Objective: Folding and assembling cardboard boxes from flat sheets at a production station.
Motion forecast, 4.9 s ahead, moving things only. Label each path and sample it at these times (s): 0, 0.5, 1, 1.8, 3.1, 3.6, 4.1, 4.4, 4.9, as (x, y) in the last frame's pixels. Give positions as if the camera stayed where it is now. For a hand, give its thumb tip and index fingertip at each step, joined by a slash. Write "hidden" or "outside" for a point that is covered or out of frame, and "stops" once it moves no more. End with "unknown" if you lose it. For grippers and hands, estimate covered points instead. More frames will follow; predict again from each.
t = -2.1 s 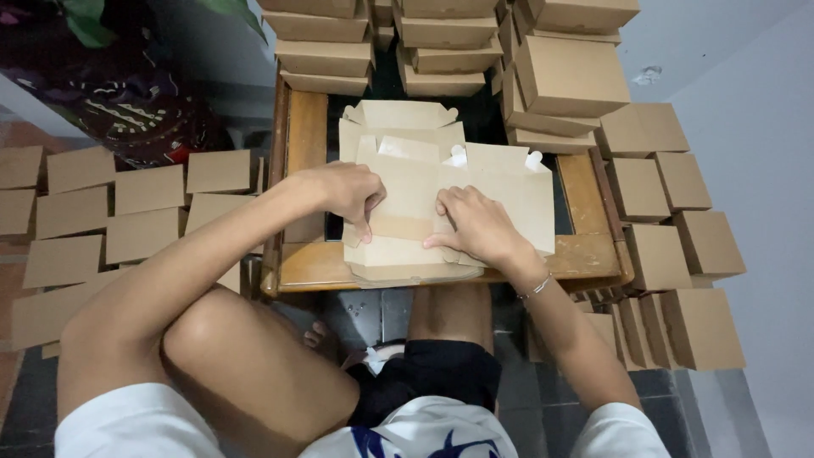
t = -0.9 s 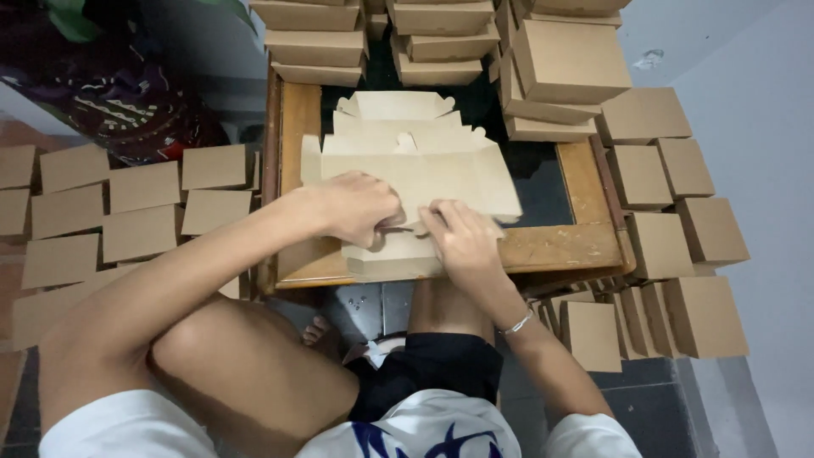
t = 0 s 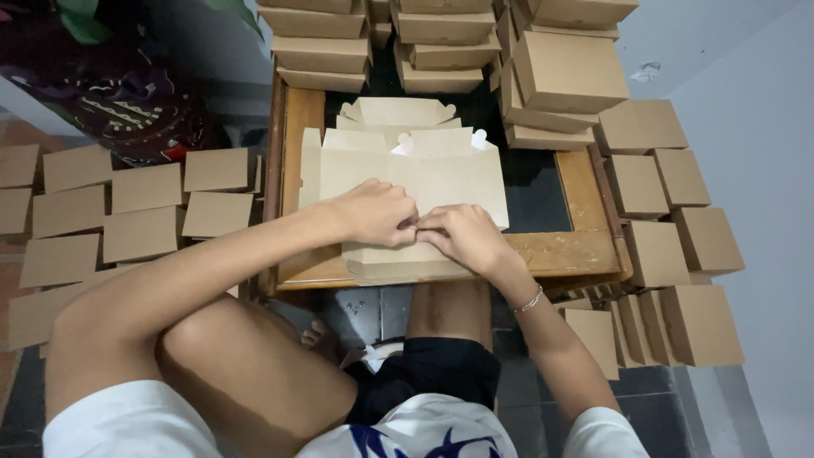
flat die-cut cardboard box sheet: (404, 184) (405, 186) (404, 186) (400, 186) (401, 187) (375, 191) (361, 193) (357, 192) (354, 193)
left hand: (407, 229)/(394, 233) (402, 225)/(394, 224) (404, 229)/(399, 205) (385, 232)/(392, 199) (409, 236)/(398, 224) (383, 228)/(371, 226) (388, 256)/(382, 219) (378, 258)/(385, 230) (379, 221)/(379, 223)
right hand: (420, 237)/(414, 232) (419, 227)/(424, 226) (418, 230)/(429, 217) (399, 232)/(413, 212) (429, 251)/(431, 221) (431, 260)/(433, 219) (424, 253)/(425, 224) (417, 249)/(421, 226) (436, 221)/(430, 225)

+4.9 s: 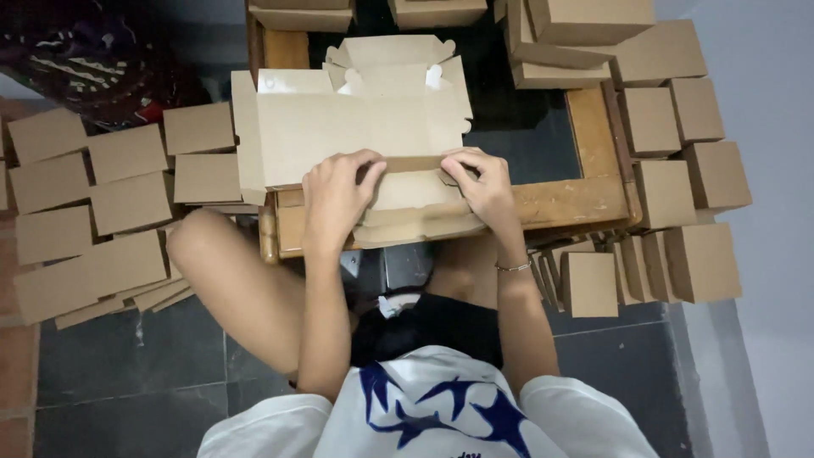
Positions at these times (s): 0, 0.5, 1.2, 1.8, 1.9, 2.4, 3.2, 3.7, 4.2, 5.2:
left hand: (382, 165)/(382, 167) (384, 162)/(378, 155) (401, 179)/(382, 164) (406, 192)/(394, 161) (406, 192)/(394, 162) (405, 191)/(395, 164) (403, 195)/(385, 168) (388, 197)/(383, 159) (392, 198)/(380, 166) (424, 179)/(415, 142)
right hand: (443, 162)/(436, 166) (432, 168)/(425, 159) (421, 189)/(420, 158) (414, 198)/(418, 159) (414, 199)/(418, 162) (415, 190)/(406, 163) (431, 190)/(424, 170) (390, 191)/(381, 168) (434, 189)/(432, 162) (439, 190)/(431, 170)

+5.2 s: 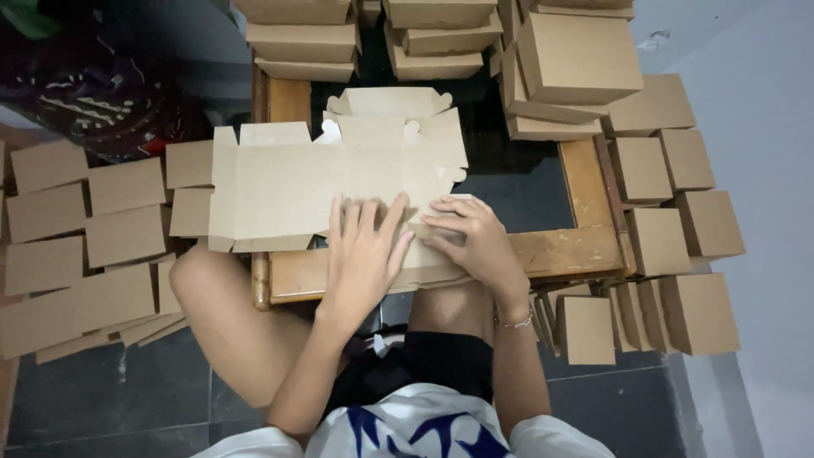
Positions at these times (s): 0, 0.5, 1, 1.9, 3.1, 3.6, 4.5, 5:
flat die-cut cardboard box sheet: (334, 186) (333, 185) (334, 183) (337, 182) (344, 182) (348, 185) (348, 174) (345, 170)
left hand: (412, 234)/(405, 198) (416, 254)/(407, 229) (419, 262)/(409, 215) (426, 262)/(405, 205) (424, 260)/(410, 210) (406, 246)/(417, 203) (384, 166)/(370, 105) (358, 127)/(374, 105)
right hand: (427, 242)/(421, 223) (431, 212)/(431, 217) (427, 216)/(440, 201) (409, 215)/(424, 179) (437, 225)/(456, 173) (446, 224)/(464, 177) (451, 210)/(456, 180) (455, 213)/(463, 185)

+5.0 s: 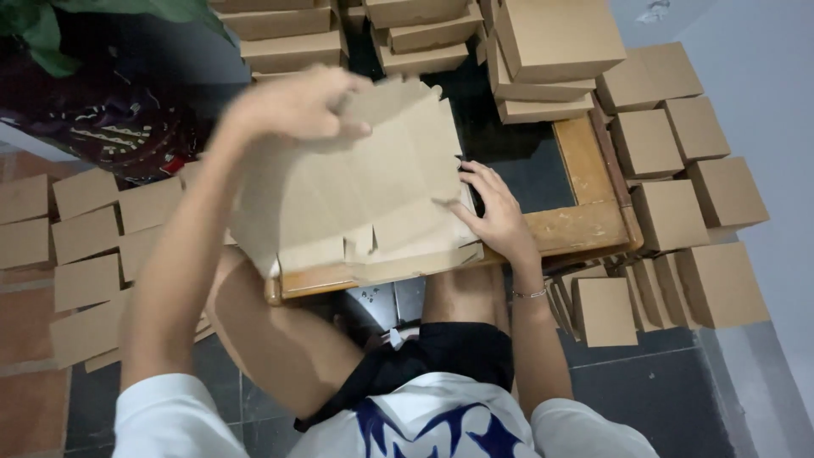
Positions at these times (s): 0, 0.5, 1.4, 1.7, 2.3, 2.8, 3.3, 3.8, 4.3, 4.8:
flat die-cut cardboard box sheet: (341, 172) (350, 107) (445, 166) (445, 164) (441, 167) stops
left hand: (349, 130)/(365, 108) (237, 100)/(236, 65) (374, 223)/(372, 186) (375, 223)/(376, 200) (371, 234)/(376, 206) (360, 207)/(370, 200) (354, 204)/(362, 199) (353, 206)/(362, 199) (359, 205)/(364, 199) (368, 209)/(363, 198)
right hand: (452, 207)/(458, 178) (510, 192)/(496, 167) (413, 229)/(414, 191) (411, 227)/(407, 202) (404, 225)/(393, 207) (397, 239)/(385, 216) (386, 246)/(373, 213) (367, 248)/(359, 215) (358, 256)/(352, 226) (377, 244)/(365, 209)

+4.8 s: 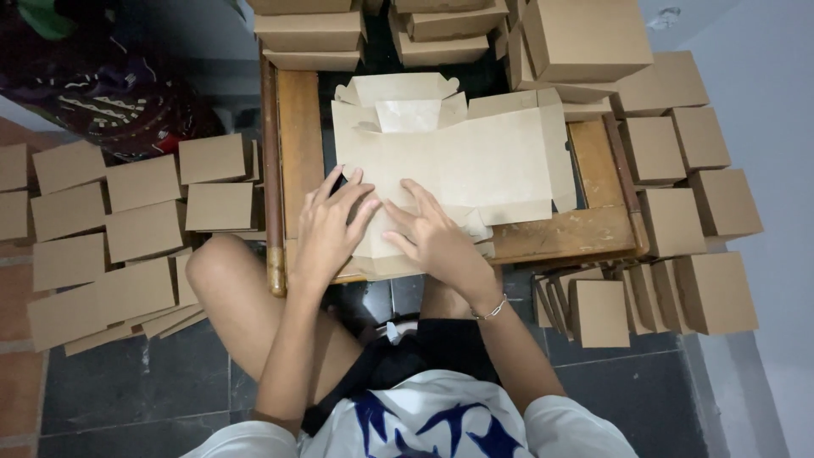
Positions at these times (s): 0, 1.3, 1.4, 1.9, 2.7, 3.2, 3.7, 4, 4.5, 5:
flat die-cut cardboard box sheet: (453, 165) (434, 166) stops
left hand: (381, 203)/(374, 191) (399, 240)/(381, 217) (391, 234)/(382, 216) (367, 204)/(371, 190) (367, 205)/(367, 203) (373, 211)/(370, 208) (371, 208)/(370, 208) (364, 207)/(368, 207) (363, 206)/(373, 203) (374, 209)/(375, 203)
right hand: (388, 239)/(377, 203) (416, 242)/(413, 208) (414, 233)/(414, 211) (424, 195)/(427, 202) (421, 212)/(413, 200) (421, 231)/(412, 206) (412, 237)/(397, 208) (399, 239)/(389, 211) (372, 240)/(365, 211) (384, 234)/(374, 212)

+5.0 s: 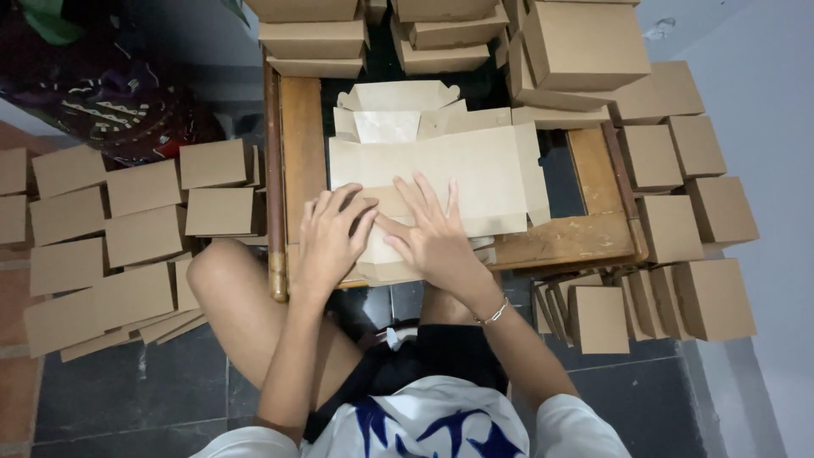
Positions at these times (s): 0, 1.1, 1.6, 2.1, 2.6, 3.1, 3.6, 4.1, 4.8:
flat die-cut cardboard box sheet: (435, 177) (440, 175) (439, 175) (407, 167) stops
left hand: (375, 214)/(376, 208) (377, 215)/(377, 191) (371, 212)/(368, 195) (337, 204)/(333, 198) (379, 209)/(359, 185) (354, 196)/(344, 215) (384, 216)/(392, 209) (387, 222)/(402, 209) (387, 221)/(404, 210)
right hand: (386, 239)/(376, 217) (432, 241)/(423, 214) (441, 245)/(437, 213) (412, 236)/(413, 201) (411, 223)/(408, 201) (416, 200)/(417, 209) (423, 199)/(429, 204) (425, 203)/(431, 202) (416, 208)/(426, 198)

